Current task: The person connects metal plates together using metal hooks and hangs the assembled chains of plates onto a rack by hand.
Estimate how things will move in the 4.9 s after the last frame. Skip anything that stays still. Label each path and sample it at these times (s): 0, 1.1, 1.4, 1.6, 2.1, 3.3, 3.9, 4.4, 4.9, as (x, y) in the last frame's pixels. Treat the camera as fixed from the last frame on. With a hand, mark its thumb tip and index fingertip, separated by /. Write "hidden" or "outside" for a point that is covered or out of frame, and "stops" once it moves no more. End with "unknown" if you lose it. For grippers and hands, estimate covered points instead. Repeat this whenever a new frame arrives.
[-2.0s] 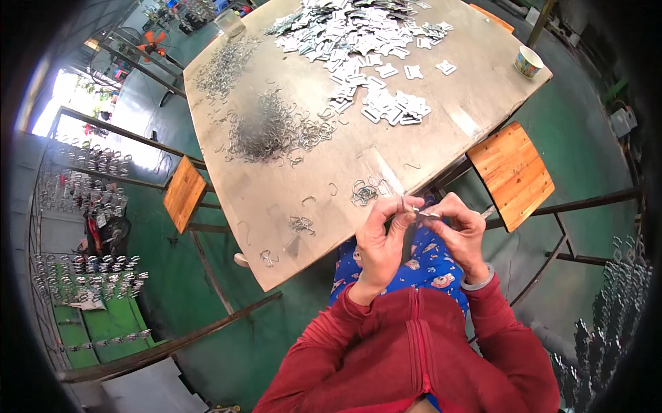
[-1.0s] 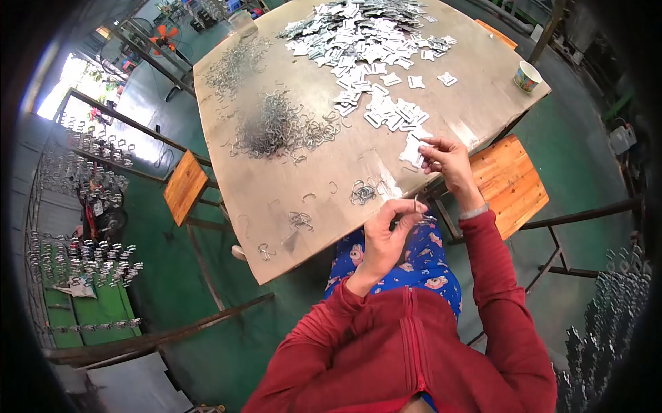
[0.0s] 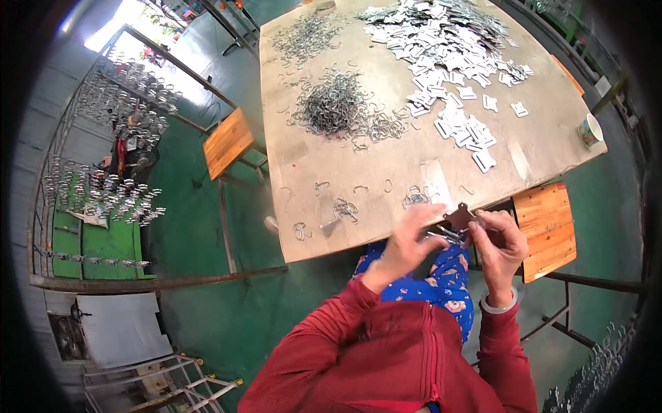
chain of metal plates and hooks: (447, 234) (444, 265) (449, 256) (458, 247) (474, 240) (454, 249) (443, 237) (439, 248) (447, 255)
flat metal plate: (460, 217) (461, 236) (465, 234) (467, 229) hidden hidden hidden hidden hidden
flat metal plate: (484, 160) (484, 160) (484, 160) (484, 160) hidden (471, 208) (463, 212) (466, 227) (460, 234)
left hand: (445, 235)/(442, 212) (457, 227)/(462, 223) (467, 220)/(468, 216) (469, 219)/(469, 211) (474, 238)/(474, 230) (452, 233)/(453, 231) (359, 151)/(360, 146) (371, 157)/(373, 153) (454, 219)/(459, 214)
right hand: (472, 226)/(479, 215) (474, 240)/(478, 229) (477, 241)/(481, 232) (476, 237)/(480, 227) (490, 163)/(499, 152) (478, 218)/(477, 183) (474, 215)/(481, 212) (477, 227)/(475, 213) (472, 235)/(469, 223)

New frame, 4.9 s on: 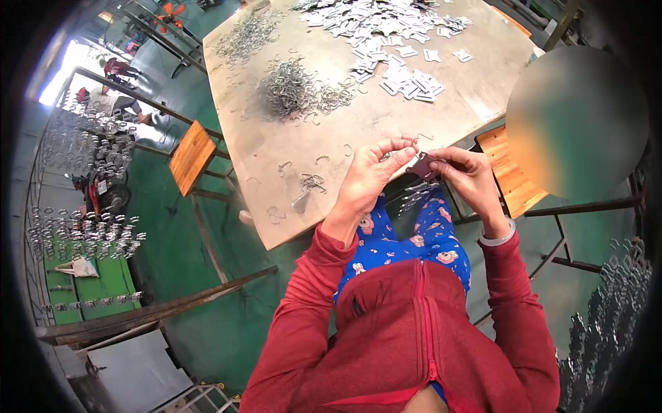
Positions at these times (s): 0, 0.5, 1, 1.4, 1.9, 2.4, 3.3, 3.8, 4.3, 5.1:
chain of metal plates and hooks: (416, 190) (418, 182) (474, 179) (518, 178) (575, 261) hidden hidden (582, 382) hidden hidden
left hand: (411, 151)/(416, 147) (420, 145)/(421, 140) (490, 140)/(485, 137) (501, 151)/(498, 145) (458, 185)/(464, 179) (453, 169)/(462, 162) (452, 167)/(459, 161) (451, 165)/(459, 159) (452, 165)/(459, 159) (306, 160)/(302, 159)
right hand: (435, 166)/(429, 155) (441, 165)/(436, 151) (502, 138)/(501, 123) (613, 137)/(615, 124) unknown

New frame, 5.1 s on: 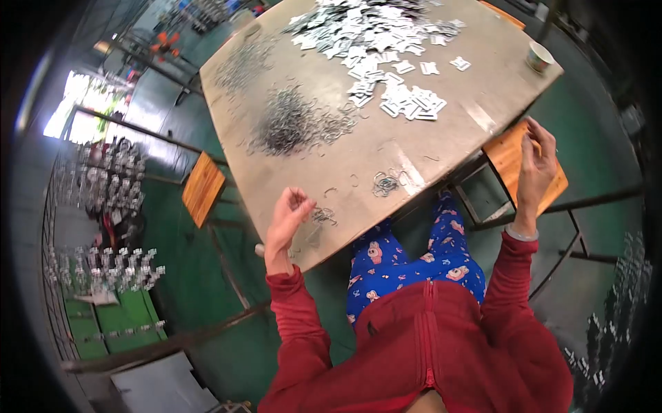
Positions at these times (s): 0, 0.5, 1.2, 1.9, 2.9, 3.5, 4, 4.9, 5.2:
chain of metal plates and hooks: hidden hidden hidden (413, 188) (409, 193) (404, 190) (406, 208) (406, 189) (414, 190)
flat metal plate: hidden hidden hidden hidden hidden hidden (408, 164) (409, 171) (418, 172)
left hand: (312, 199)/(308, 197) (317, 147)/(312, 148) (364, 167)/(364, 165) (396, 183)/(397, 179) (403, 187)/(404, 181) (403, 193)/(400, 188) (397, 204)/(399, 198) (349, 168)/(347, 154) (308, 148)/(304, 148)
right hand: (530, 136)/(532, 120) (574, 185)/(575, 174) (418, 101)/(419, 97) (417, 191)/(414, 178) (436, 152)/(429, 141) (417, 113)/(415, 103) (412, 163)/(410, 143) (421, 178)/(421, 161) (430, 177)/(430, 162)

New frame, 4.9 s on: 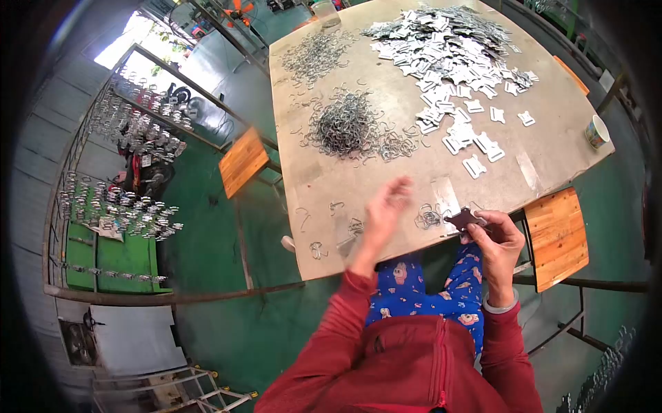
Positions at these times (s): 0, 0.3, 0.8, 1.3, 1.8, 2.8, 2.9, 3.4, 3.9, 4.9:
chain of metal plates and hooks: (455, 234) (462, 238) (457, 261) (455, 256) (468, 253) (474, 250) (471, 252) (468, 253) (453, 247) (457, 263)
flat metal plate: (462, 219) (470, 222) (466, 243) (463, 245) hidden hidden hidden hidden hidden hidden
flat metal plate: (474, 166) (474, 166) (474, 166) (474, 166) (473, 177) (470, 206) (472, 211) (477, 220) (464, 224) (467, 247)
left hand: (405, 195)/(406, 180) (365, 159)/(362, 158) (452, 224)/(454, 221) (460, 234)/(461, 230) (462, 245)/(462, 241) (466, 246)/(468, 241) (466, 245)/(467, 240) (465, 248)/(464, 246) (360, 164)/(353, 157) (461, 235)/(463, 233)
right hand: (471, 228)/(476, 213) (479, 230)/(483, 216) (474, 250)/(478, 237) (472, 252)/(473, 240) (475, 165)/(476, 156) (479, 207)/(478, 191) (480, 215)/(482, 198) (485, 225)/(490, 208) (474, 232)/(480, 218) (473, 252)/(479, 243)

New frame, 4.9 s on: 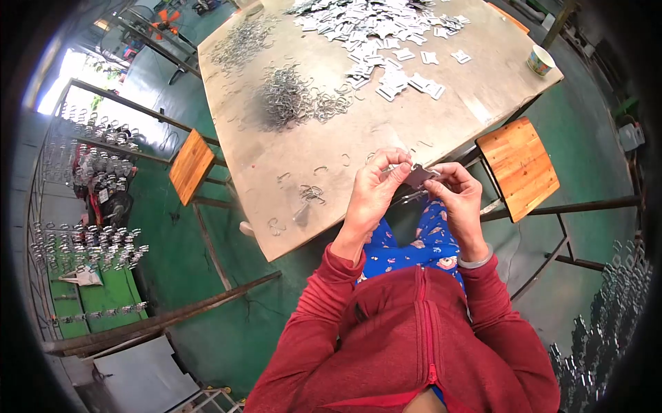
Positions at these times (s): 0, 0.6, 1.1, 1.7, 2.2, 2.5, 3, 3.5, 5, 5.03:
chain of metal plates and hooks: (413, 196) (427, 185) (416, 198) (427, 189) (425, 194) (422, 186) (416, 174) (411, 199) (431, 207) (434, 207)
flat metal plate: (434, 90) (434, 90) (432, 109) (427, 148) (422, 153) (421, 153) (428, 151) (420, 176) hidden hidden
left hand: (408, 165)/(410, 164) (415, 178)/(416, 173) (408, 192)/(408, 188) (419, 183)/(418, 180) (419, 184)/(419, 182) (414, 186)/(412, 179) (327, 117)/(325, 112) (411, 162)/(412, 158) (432, 206)/(423, 203) (432, 205)/(423, 204)
right hand: (428, 183)/(432, 172) (439, 105)/(440, 91) (443, 92)/(437, 78) (428, 151)/(430, 114) (425, 154)/(420, 122) (424, 157)/(424, 134) (432, 157)/(434, 143) (430, 175)/(427, 170) (427, 100)/(424, 88) (430, 104)/(427, 91)

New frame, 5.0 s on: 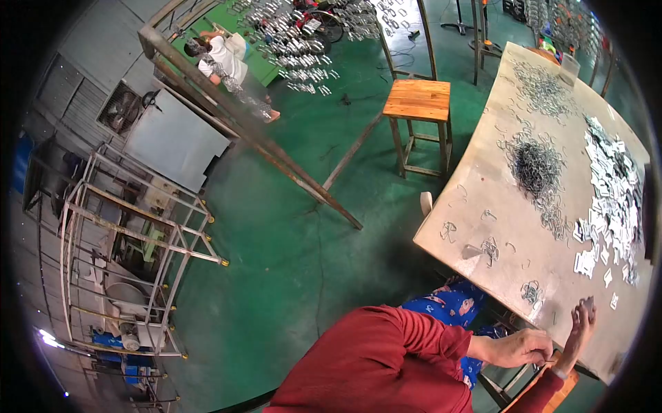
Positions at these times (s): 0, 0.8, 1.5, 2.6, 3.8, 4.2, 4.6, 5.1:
chain of metal plates and hooks: (541, 366) hidden hidden hidden (546, 342) (552, 348) (527, 345) (516, 348)
flat metal plate: (586, 307) (577, 340) (578, 347) (574, 355) (561, 354) (557, 350) (553, 356) (550, 356)
left hand: (541, 363)/(542, 358) (549, 358)/(549, 350) (550, 361)/(553, 354) (545, 369)/(547, 363) (551, 297)/(554, 289) (569, 240)/(569, 236) (558, 240)/(564, 225) (549, 216)/(553, 208)
right hand: (585, 308)/(591, 298) (573, 348)/(584, 332) (577, 354)/(588, 339) (568, 366)/(573, 358) (560, 361)/(569, 359) (556, 358)/(563, 357) stops

